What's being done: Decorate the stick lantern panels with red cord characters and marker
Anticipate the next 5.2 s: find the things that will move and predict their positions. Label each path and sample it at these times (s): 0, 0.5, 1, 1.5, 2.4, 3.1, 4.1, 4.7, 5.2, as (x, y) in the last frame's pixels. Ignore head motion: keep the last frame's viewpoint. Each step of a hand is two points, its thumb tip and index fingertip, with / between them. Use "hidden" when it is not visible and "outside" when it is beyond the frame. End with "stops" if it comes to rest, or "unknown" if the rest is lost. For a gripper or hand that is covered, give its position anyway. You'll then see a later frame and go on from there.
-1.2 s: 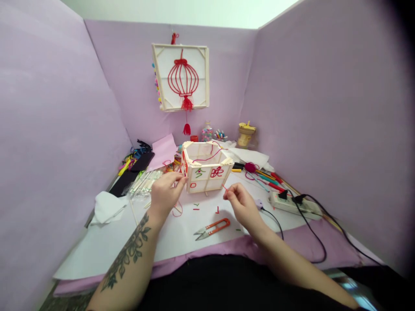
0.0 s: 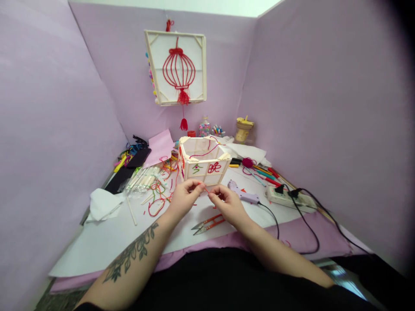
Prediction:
orange thread snips: (209, 225) (209, 225) (213, 211) (226, 186) (227, 187) (214, 194) stops
length of red cord: (207, 189) (204, 186) (201, 185) (197, 184) (204, 179) (205, 187) stops
left hand: (205, 185)/(203, 188) (206, 185)/(205, 187) (205, 186)/(201, 184) (199, 181)/(195, 179) (202, 184)/(203, 191) (205, 190)/(206, 197) (204, 188)/(202, 194) stops
right hand: (209, 194)/(211, 197) (208, 201)/(207, 200) (217, 212)/(219, 213) (220, 194)/(220, 189) (226, 185)/(214, 187) (212, 190)/(210, 202) (211, 192)/(210, 203) stops

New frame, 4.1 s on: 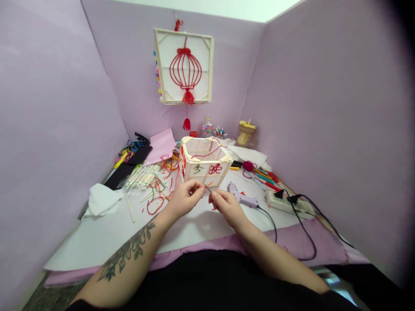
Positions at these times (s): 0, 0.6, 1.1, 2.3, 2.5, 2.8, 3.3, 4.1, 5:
orange thread snips: (213, 195) (212, 195) (212, 196) (212, 198) (211, 199) (211, 198) (210, 201) (215, 197) (208, 203)
length of red cord: (204, 187) (204, 187) (204, 188) (204, 190) (204, 193) (203, 193) (203, 195) (198, 208) (201, 218)
left hand: (205, 188)/(202, 194) (205, 190)/(202, 195) (205, 190)/(202, 195) (205, 196)/(210, 185) (205, 197)/(207, 192) (203, 195)/(206, 193) (202, 197)/(206, 196) (199, 207)/(200, 207) (185, 174)/(183, 178)
right hand: (211, 193)/(210, 204) (210, 193)/(209, 204) (209, 194)/(210, 206) (210, 196)/(211, 208) (209, 198)/(211, 209) (209, 198)/(211, 210) (207, 199)/(211, 212) (212, 199)/(215, 202) (211, 213)/(209, 216)

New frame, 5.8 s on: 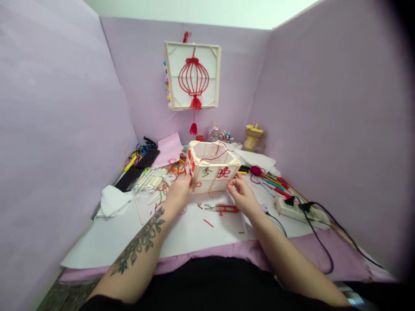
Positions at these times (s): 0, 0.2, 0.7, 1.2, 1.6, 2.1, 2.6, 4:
stick lantern with cord characters: (213, 168) (214, 165) (227, 170) (210, 169) stops
left hand: (193, 184)/(192, 184) (195, 183)/(194, 183) (212, 196)/(209, 194) (197, 180)/(192, 182) (199, 178)/(191, 175) (201, 180)/(192, 177) stops
right hand: (228, 186)/(229, 189) (229, 188)/(232, 192) (250, 189)/(254, 195) (231, 174)/(233, 178) (215, 179)/(216, 181) (213, 177)/(216, 179) (212, 176)/(211, 178) (212, 178)/(212, 183)

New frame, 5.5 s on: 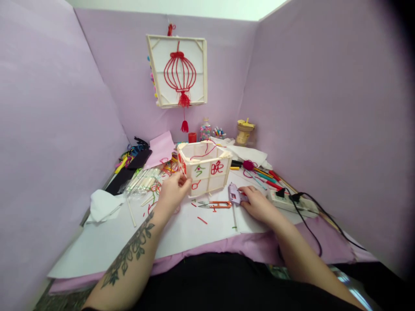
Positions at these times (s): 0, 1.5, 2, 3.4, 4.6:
lilac hot glue gun: (237, 194) (234, 183) (225, 181) (221, 182) (220, 184)
left hand: (190, 180)/(187, 183) (196, 185)/(188, 192) stops
right hand: (243, 200)/(238, 191) (224, 188)/(222, 186) (217, 185)/(216, 184) (214, 187)/(214, 186) (214, 190)/(212, 187)

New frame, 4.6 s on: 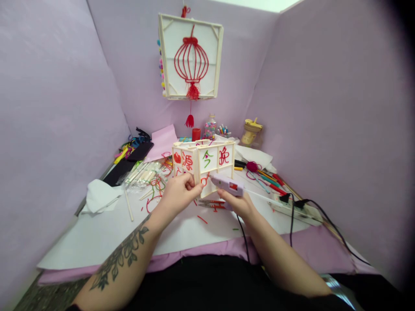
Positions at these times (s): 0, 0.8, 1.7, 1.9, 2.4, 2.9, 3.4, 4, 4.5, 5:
lilac hot glue gun: (228, 185) (231, 187) (252, 190) (253, 205) stops
right hand: (218, 190)/(215, 186) (217, 192)/(216, 189) (247, 199)/(249, 183) (248, 197)/(247, 184) (216, 175)/(214, 176) (215, 179)/(215, 183) (214, 177)/(213, 180) (211, 175)/(210, 179) (216, 175)/(212, 174) (216, 178)/(211, 177)

